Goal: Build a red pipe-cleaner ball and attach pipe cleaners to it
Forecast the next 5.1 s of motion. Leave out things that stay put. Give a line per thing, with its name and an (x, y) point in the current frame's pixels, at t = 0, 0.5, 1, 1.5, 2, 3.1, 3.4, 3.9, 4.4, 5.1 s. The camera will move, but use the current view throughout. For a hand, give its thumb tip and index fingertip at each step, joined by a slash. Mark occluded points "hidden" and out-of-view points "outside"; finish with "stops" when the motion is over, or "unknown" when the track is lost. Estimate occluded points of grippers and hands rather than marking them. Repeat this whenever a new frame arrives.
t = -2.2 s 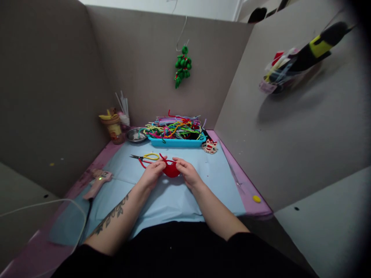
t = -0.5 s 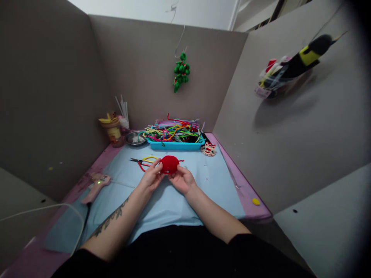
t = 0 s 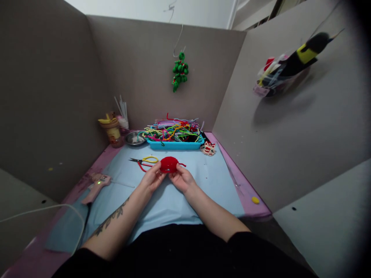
left hand: (163, 162)/(164, 160) (164, 163)/(159, 153) (170, 174)/(166, 156) (173, 177)/(171, 160) (171, 176)/(172, 161) (168, 170)/(170, 170) (169, 169)/(170, 171) (168, 170)/(170, 170) (168, 168)/(168, 156) (168, 168)/(170, 158)
right hand: (174, 164)/(175, 162) (172, 167)/(180, 155) (174, 176)/(174, 163) (175, 172)/(171, 170) (174, 172)/(174, 167) (173, 169)/(175, 173) (173, 170)/(175, 174) (173, 169)/(175, 174) (171, 171)/(173, 174) (170, 173)/(173, 178)

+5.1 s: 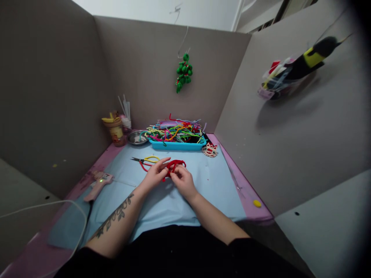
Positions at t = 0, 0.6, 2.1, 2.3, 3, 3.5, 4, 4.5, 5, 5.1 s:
red woven pipe-cleaner ball: (174, 168) (168, 170) (167, 169) (168, 170) (171, 170) (172, 162) (173, 163) (172, 161) (167, 161) (167, 160)
left hand: (170, 168)/(172, 158) (174, 180)/(171, 156) (175, 178)/(174, 162) (175, 180)/(175, 163) (174, 180)/(170, 156) (170, 165)/(166, 157) (169, 165)/(166, 158) (170, 164)/(165, 156) (164, 161)/(163, 158) (164, 161)/(163, 158)
right hand: (171, 173)/(175, 178) (175, 171)/(177, 165) (172, 171)/(175, 170) (173, 169)/(176, 167) (177, 166)/(180, 161) (177, 164)/(178, 161) (176, 166)/(177, 160) (175, 166)/(179, 161) (177, 165)/(181, 162) (176, 166)/(177, 164)

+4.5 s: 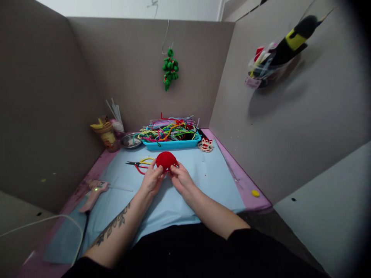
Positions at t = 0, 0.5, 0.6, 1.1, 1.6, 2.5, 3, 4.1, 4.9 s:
right hand: (170, 166)/(174, 160) (172, 165)/(176, 161) (171, 166)/(172, 164) (173, 165)/(171, 167) (173, 165)/(171, 166) (169, 168)/(167, 167) (167, 169)/(167, 170) (171, 166)/(170, 165) (172, 166)/(171, 169)

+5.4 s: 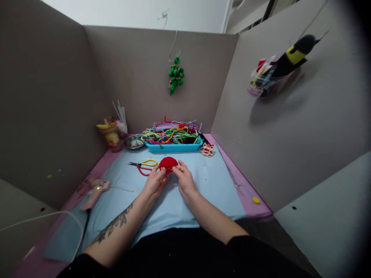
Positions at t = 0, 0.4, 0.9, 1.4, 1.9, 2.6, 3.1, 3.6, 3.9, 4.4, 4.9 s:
left hand: (166, 167)/(163, 164) (168, 169)/(162, 162) (168, 169)/(160, 162) (163, 166)/(158, 163) (168, 169)/(159, 160) stops

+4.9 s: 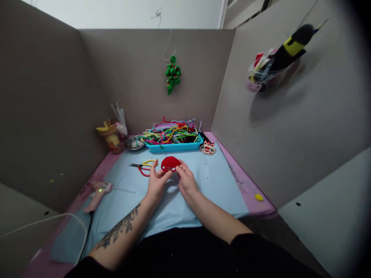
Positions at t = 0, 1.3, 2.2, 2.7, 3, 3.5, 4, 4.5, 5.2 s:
red woven pipe-cleaner ball: (170, 164) (165, 167) (170, 165) (170, 165) (170, 164) (166, 169) (165, 170) (172, 181) (158, 173)
left hand: (171, 171)/(158, 160) (164, 167)/(157, 159) (166, 168)/(161, 162) (167, 168)/(158, 166) (166, 168)/(160, 164) (171, 176)/(166, 160) (160, 167)/(163, 158) (169, 172)/(174, 170) (145, 162)/(161, 161)
right hand: (176, 167)/(175, 169) (173, 172)/(172, 167) (174, 167)/(175, 171) (176, 167)/(175, 169) (176, 165)/(173, 165) (169, 181)/(163, 176) (174, 175)/(175, 165) (173, 177)/(178, 160) (163, 189)/(162, 178)

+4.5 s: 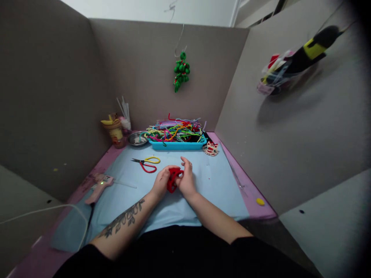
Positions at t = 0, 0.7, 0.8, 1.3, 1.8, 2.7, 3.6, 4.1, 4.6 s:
red woven pipe-cleaner ball: (174, 178) (161, 170) (162, 172) (161, 173) (163, 172) (172, 174) (171, 170) (171, 171) (173, 176)
left hand: (172, 169)/(177, 168) (149, 158)/(164, 158) (153, 159)/(164, 160) (153, 161)/(163, 160) (159, 162)/(167, 159) (166, 177)/(174, 171) (172, 174)/(172, 164) (167, 172)/(167, 165) (170, 176)/(172, 168)
right hand: (175, 175)/(181, 158) (165, 186)/(164, 175) (161, 188)/(161, 173) (161, 188)/(160, 183) (168, 184)/(168, 174) (186, 178)/(183, 167) (177, 173)/(175, 168) (180, 174)/(177, 167) (177, 175)/(176, 167)

